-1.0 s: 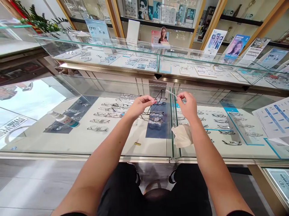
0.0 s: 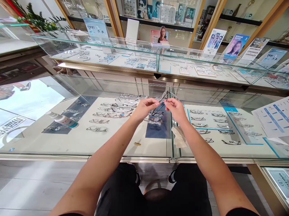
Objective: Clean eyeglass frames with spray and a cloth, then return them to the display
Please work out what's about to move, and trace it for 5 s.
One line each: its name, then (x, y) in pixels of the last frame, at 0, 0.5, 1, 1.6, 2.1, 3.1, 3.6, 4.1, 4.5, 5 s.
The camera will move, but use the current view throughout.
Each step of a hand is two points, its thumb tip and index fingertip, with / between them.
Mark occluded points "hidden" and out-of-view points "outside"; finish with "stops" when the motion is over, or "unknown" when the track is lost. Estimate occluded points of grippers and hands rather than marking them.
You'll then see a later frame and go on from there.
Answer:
black thin-framed eyeglasses: (161, 103) (162, 102) (160, 101) (162, 101) (166, 103) (175, 102) (170, 99) (165, 103) (164, 104) (158, 105)
small white spray bottle: (63, 121) (63, 121) (63, 121) (63, 121) (63, 121) (115, 108) (149, 99) (146, 104) (146, 103) (150, 105)
clear plastic sleeve: (173, 95) (185, 96) (185, 96) (185, 96) (185, 96) (185, 96) hidden hidden hidden hidden
left hand: (160, 104)/(159, 105) (153, 97)/(152, 98) (150, 95)/(148, 96) (161, 104)/(160, 104) (137, 116)/(136, 111) unknown
right hand: (164, 102)/(164, 103) (169, 100)/(171, 104) (174, 98)/(176, 102) (159, 107)/(158, 102) (165, 105)/(164, 104) (172, 102)/(169, 103) (169, 99)/(167, 104) (165, 103)/(163, 109) (163, 104)/(161, 110) (160, 107)/(159, 113)

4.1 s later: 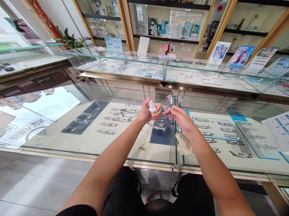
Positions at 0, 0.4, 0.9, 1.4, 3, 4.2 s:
black thin-framed eyeglasses: (170, 109) (169, 109) (164, 110) (176, 104) (184, 102) (183, 103)
small white spray bottle: (153, 109) (153, 108) (157, 110) (163, 114) hidden (78, 119)
beige cleaning cloth: (183, 144) (183, 144) (183, 144) (183, 144) (183, 144) (162, 111)
left hand: (151, 95)/(155, 111) (153, 96)/(156, 112) (159, 100)/(159, 113) (167, 108)/(162, 120) (93, 115)/(74, 110) (162, 104)/(158, 105)
right hand: (170, 109)/(168, 114) (168, 109)/(166, 115) (165, 112)/(164, 118) (176, 104)/(173, 109) (186, 100)/(183, 103) (184, 100)/(180, 104)

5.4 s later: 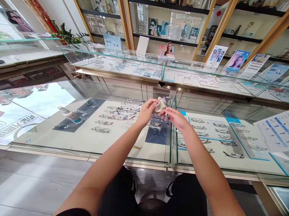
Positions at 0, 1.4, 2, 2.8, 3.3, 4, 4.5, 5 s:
black thin-framed eyeglasses: (165, 109) (161, 112) (159, 115) (162, 113) (158, 115) (159, 115) (169, 106) (167, 106)
beige cleaning cloth: (159, 106) (162, 106) (160, 109) (161, 106) (162, 110) (162, 109) (158, 107) (164, 118)
left hand: (158, 103)/(158, 104) (162, 107)/(161, 105) (157, 101)/(159, 109) (160, 107)/(162, 107) (158, 101)/(158, 109) (159, 103)/(160, 111) (155, 98)/(159, 102) (166, 108)/(168, 117)
right hand: (164, 110)/(162, 114) (160, 113)/(159, 118) (158, 115)/(158, 121) (162, 112)/(160, 117) (156, 115)/(155, 120) (159, 114)/(157, 119) (172, 106)/(168, 108) (168, 107)/(164, 108)

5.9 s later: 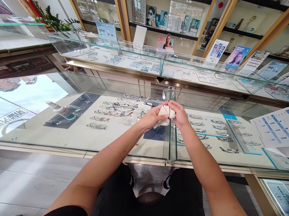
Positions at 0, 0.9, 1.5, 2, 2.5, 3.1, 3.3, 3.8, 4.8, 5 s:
black thin-framed eyeglasses: (168, 103) (168, 103) (167, 103) (169, 102) (166, 103) (191, 93) (190, 92) (176, 104) (168, 104) (163, 97)
beige cleaning cloth: (165, 113) (164, 114) (165, 115) (167, 115) (164, 117) (174, 125) (180, 138) stops
left hand: (171, 116)/(171, 108) (169, 109)/(168, 107) (170, 114)/(168, 111) (167, 107)/(168, 111) (164, 104)/(167, 109) (171, 113)/(181, 117) (178, 125)/(186, 126) (168, 114)/(159, 90) (164, 106)/(157, 93) (159, 101)/(150, 90)
right hand: (168, 103)/(165, 105) (166, 104)/(163, 105) (168, 103)/(164, 105) (170, 102)/(166, 103) (166, 104)/(163, 106) (194, 93)/(191, 93) (192, 94)/(189, 94) (178, 106)/(176, 110) (185, 96)/(175, 101) (183, 98)/(179, 94)

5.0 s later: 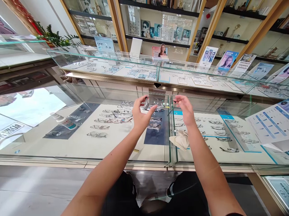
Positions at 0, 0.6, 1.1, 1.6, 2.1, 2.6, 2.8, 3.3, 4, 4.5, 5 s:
black thin-framed eyeglasses: (160, 101) (160, 94) (162, 63) (162, 61) (164, 62) (167, 62) (165, 62) stops
left hand: (156, 106)/(147, 96) (157, 95)/(146, 85) (158, 70)/(142, 47) (156, 72)/(142, 45) (158, 72)/(142, 48) (156, 73)/(145, 54) (156, 72)/(142, 51) (159, 74)/(140, 50) (158, 74)/(142, 56) stops
right hand: (178, 101)/(175, 98) (168, 98)/(174, 89) (175, 75)/(184, 60) (175, 78)/(184, 58) (178, 78)/(188, 56) (179, 77)/(189, 54) (179, 78)/(187, 56) (178, 78)/(186, 56) (179, 77)/(188, 54) (178, 78)/(186, 57) (179, 77)/(186, 56)

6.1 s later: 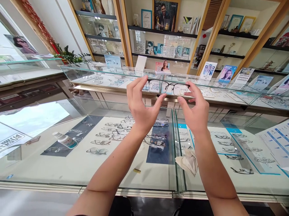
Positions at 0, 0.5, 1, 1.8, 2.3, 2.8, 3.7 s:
black thin-framed eyeglasses: (168, 87) (170, 87) (169, 87) (169, 88) (170, 89) (168, 93) (170, 104)
left hand: (166, 96)/(148, 77) (165, 95)/(148, 75) (164, 94)/(147, 77) (166, 95)/(149, 76) (167, 95)/(152, 78) (170, 101)/(164, 82) (175, 106)/(172, 86)
right hand: (181, 98)/(185, 82) (181, 99)/(191, 78) (180, 100)/(190, 78) (193, 91)/(189, 83) (194, 93)/(183, 85) (187, 97)/(183, 94) (172, 105)/(172, 108)

